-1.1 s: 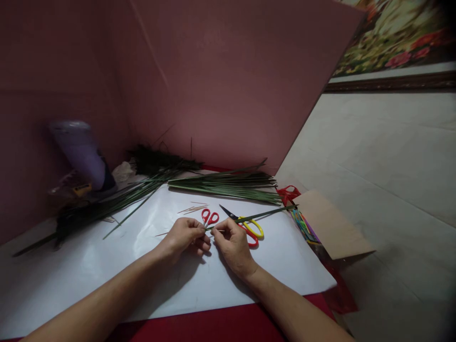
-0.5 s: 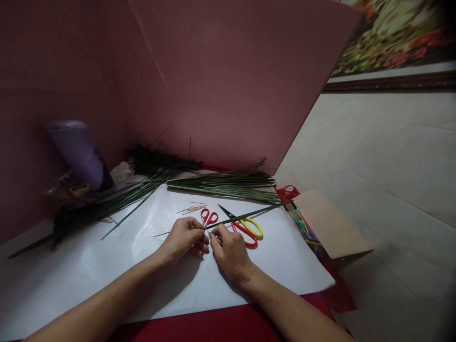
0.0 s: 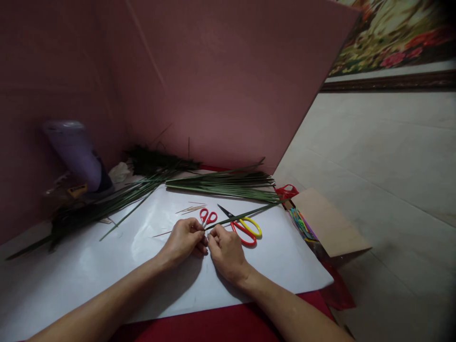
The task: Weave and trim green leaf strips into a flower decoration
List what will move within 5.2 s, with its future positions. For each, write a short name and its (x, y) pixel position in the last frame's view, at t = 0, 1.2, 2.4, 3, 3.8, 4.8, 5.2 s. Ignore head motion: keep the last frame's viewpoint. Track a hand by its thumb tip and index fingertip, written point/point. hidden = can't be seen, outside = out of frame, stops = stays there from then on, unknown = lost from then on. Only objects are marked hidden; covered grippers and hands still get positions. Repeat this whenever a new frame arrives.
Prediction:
long green leaf strip: (241, 217) (240, 217) (250, 214) (249, 201) (228, 188) (235, 180) (223, 197)
left hand: (206, 233)/(203, 232) (208, 230)/(203, 230) (203, 230)/(201, 230) (205, 226)/(202, 226) (216, 236)/(212, 239) stops
right hand: (212, 237)/(212, 242) (214, 233)/(212, 238) (224, 227)/(222, 234) (217, 221)/(217, 225) (216, 225)/(219, 226) (213, 226)/(220, 228) (219, 221)/(222, 221)

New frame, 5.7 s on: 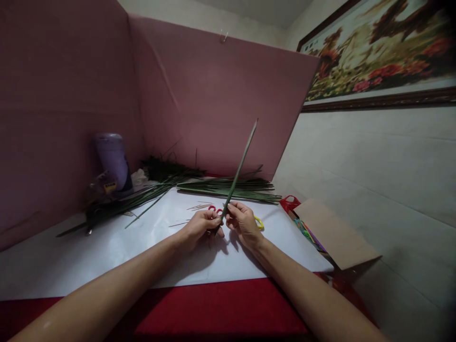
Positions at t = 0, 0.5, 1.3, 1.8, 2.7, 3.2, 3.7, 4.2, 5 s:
long green leaf strip: (235, 181) (234, 185) (231, 189) (231, 194) (237, 201) (246, 202) (257, 200) (238, 196) (244, 191)
left hand: (225, 218)/(220, 224) (225, 223)/(220, 226) (222, 216)/(220, 222) (224, 216)/(218, 221) (229, 228)/(221, 232) (229, 236)/(223, 235) (227, 241)/(223, 240) (231, 227)/(223, 229) (232, 229)/(223, 231)
right hand: (228, 205)/(227, 208) (230, 206)/(229, 210) (222, 211)/(222, 211) (223, 208)/(226, 212) (237, 198)/(243, 199) (268, 170)/(265, 171) (297, 147)/(296, 151) (225, 212)/(231, 223) (241, 185)/(251, 192)

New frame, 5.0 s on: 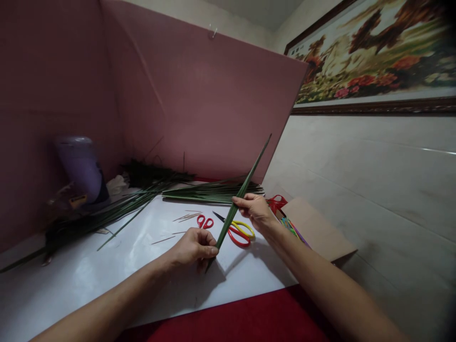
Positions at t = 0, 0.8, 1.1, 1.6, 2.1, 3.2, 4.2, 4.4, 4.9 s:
long green leaf strip: (236, 205) (251, 207) (231, 203) (215, 204) (209, 226) (206, 235) (201, 239) (200, 237) (196, 236)
left hand: (223, 250)/(212, 251) (223, 264)/(215, 262) (220, 247)/(213, 247) (219, 243)/(211, 247) (211, 227)/(209, 229) (204, 223)/(203, 219) (170, 200)/(165, 197) (169, 200)/(165, 197) (154, 196)/(148, 192)
right hand: (232, 198)/(243, 204) (282, 148)/(288, 149) (256, 174)/(247, 188) (212, 223)/(218, 225) (215, 248)/(217, 242) (214, 259)/(218, 246) (226, 275)/(224, 258) stops

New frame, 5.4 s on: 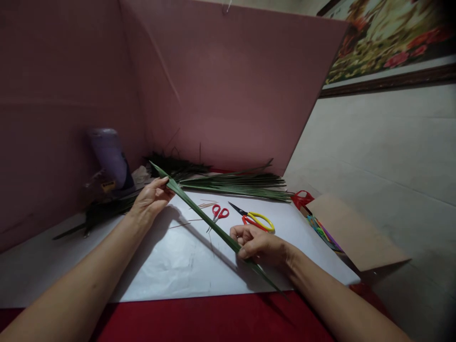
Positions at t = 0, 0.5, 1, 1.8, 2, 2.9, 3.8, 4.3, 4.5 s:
long green leaf strip: (210, 222) (211, 224) (211, 225) (221, 214) (221, 208) (230, 211) (221, 201) stops
left hand: (168, 180)/(161, 177) (172, 183)/(165, 180) (162, 179)/(156, 176) (215, 203)/(213, 201) (228, 220)/(225, 219) (236, 232)/(234, 231) (229, 217)/(226, 215) (233, 222)/(228, 225) (234, 221)/(228, 224)
right hand: (240, 259)/(239, 246) (232, 248)/(234, 244) (236, 252)/(234, 245) (230, 234)/(234, 232) (232, 227)/(236, 231) (234, 220)/(237, 222) (229, 225)/(233, 229) (230, 223)/(233, 228) (234, 217)/(235, 224)

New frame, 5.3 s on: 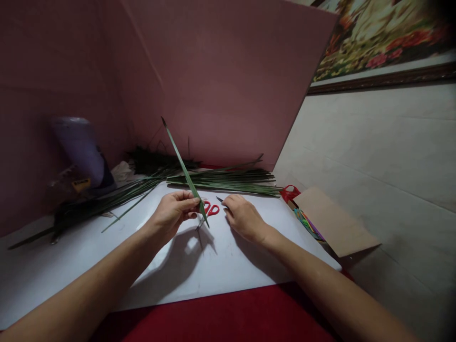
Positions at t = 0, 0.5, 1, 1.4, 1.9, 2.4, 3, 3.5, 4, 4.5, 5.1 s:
long green leaf strip: (190, 181) (184, 176) (183, 175) (172, 167) (182, 170) (184, 170) (186, 169) (185, 173) (186, 182) (185, 178) (185, 177)
small red-handled scissors: (208, 213) (202, 205) (200, 214) (216, 205) (208, 234) stops
left hand: (203, 200)/(197, 202) (200, 198)/(194, 200) (197, 195)/(193, 197) (190, 190)/(184, 193) (197, 198)/(191, 200) (198, 200)/(192, 202) (200, 200)/(196, 201) (202, 203)/(198, 203) (202, 204)/(198, 205) stops
right hand: (229, 210)/(223, 209) (211, 212)/(207, 213) (211, 214)/(207, 218) (227, 208)/(221, 205) (211, 237)/(208, 239) (211, 235)/(210, 239) (213, 233)/(209, 237) (211, 235)/(209, 235) (218, 232)/(218, 229) (212, 240)/(216, 230) (211, 239)/(216, 229)

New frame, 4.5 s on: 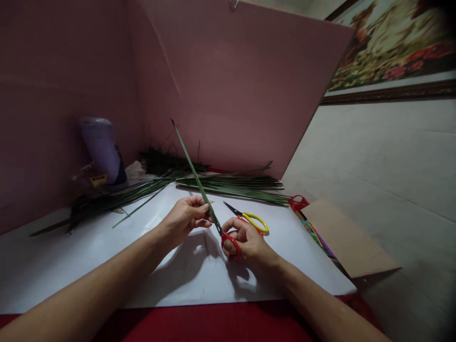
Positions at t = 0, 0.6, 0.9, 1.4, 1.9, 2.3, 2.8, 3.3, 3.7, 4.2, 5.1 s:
left hand: (214, 208)/(208, 208) (214, 208)/(208, 209) (213, 205)/(207, 207) (209, 199)/(204, 203) (211, 201)/(206, 204) (208, 198)/(207, 202) (210, 199)/(207, 203) (210, 201)/(207, 204) (210, 200)/(206, 204) (212, 201)/(208, 203) (208, 200)/(208, 200)
right hand: (221, 244)/(225, 234) (221, 242)/(224, 233) (221, 243)/(225, 233) (220, 249)/(224, 236) (218, 248)/(224, 236) (218, 246)/(223, 236) (215, 252)/(222, 238) (217, 250)/(223, 237) stops

